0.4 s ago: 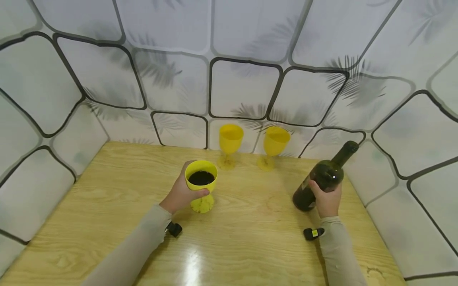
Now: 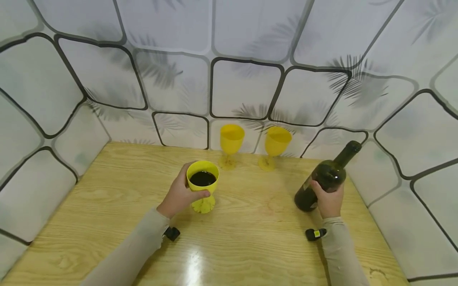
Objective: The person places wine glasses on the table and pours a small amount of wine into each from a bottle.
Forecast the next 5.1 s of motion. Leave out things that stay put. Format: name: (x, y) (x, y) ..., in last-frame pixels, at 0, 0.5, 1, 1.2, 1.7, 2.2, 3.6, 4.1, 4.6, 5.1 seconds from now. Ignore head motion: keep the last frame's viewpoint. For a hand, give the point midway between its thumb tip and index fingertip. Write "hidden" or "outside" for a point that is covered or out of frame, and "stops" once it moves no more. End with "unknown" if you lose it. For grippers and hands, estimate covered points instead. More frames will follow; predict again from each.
lemon-yellow plastic wine glass: (203, 183) (204, 183) (200, 173) (198, 168) (193, 156) (188, 146) (186, 142) stops
left hand: (206, 176) (207, 178) (204, 169) (201, 163) (196, 150) (191, 140) (184, 137) (196, 148) (220, 143) (227, 137)

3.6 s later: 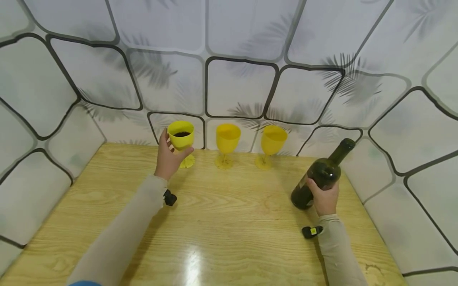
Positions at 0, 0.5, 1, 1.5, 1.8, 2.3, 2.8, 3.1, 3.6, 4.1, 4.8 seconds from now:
golden-yellow plastic wine glass: (228, 144) (228, 144) (228, 144) (228, 144) (228, 144) (229, 149) (228, 165) (225, 174) (223, 182) stops
left hand: (179, 137) (192, 148) (216, 142) (223, 137) (226, 139) (227, 146) (227, 162) (224, 171) (222, 178) (224, 176) (229, 171)

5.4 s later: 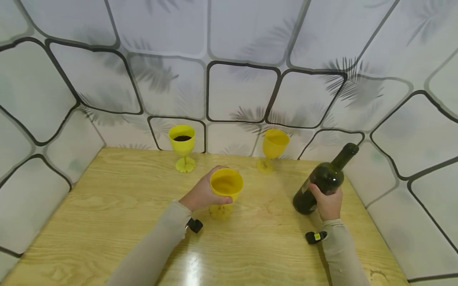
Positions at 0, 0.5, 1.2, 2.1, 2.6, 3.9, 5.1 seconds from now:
dark green wine bottle: (323, 181) (319, 182) (295, 189) (281, 192) (273, 196) (276, 181) (291, 177)
right hand: (317, 177) (311, 182) (287, 188) (270, 193) (263, 191) (270, 184) (280, 181)

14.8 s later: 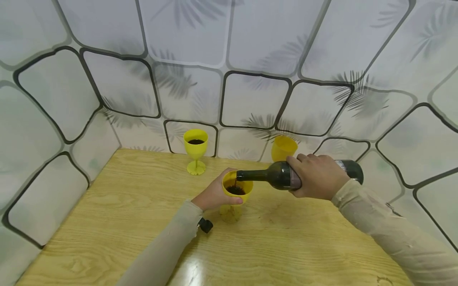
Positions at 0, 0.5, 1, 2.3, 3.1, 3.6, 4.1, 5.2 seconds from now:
dark green wine bottle: (303, 175) (302, 173) (303, 172) (303, 170) (303, 170) (303, 169) (303, 170) (287, 183)
right hand: (292, 179) (290, 178) (292, 177) (292, 174) (291, 173) (291, 173) (292, 174) (280, 184)

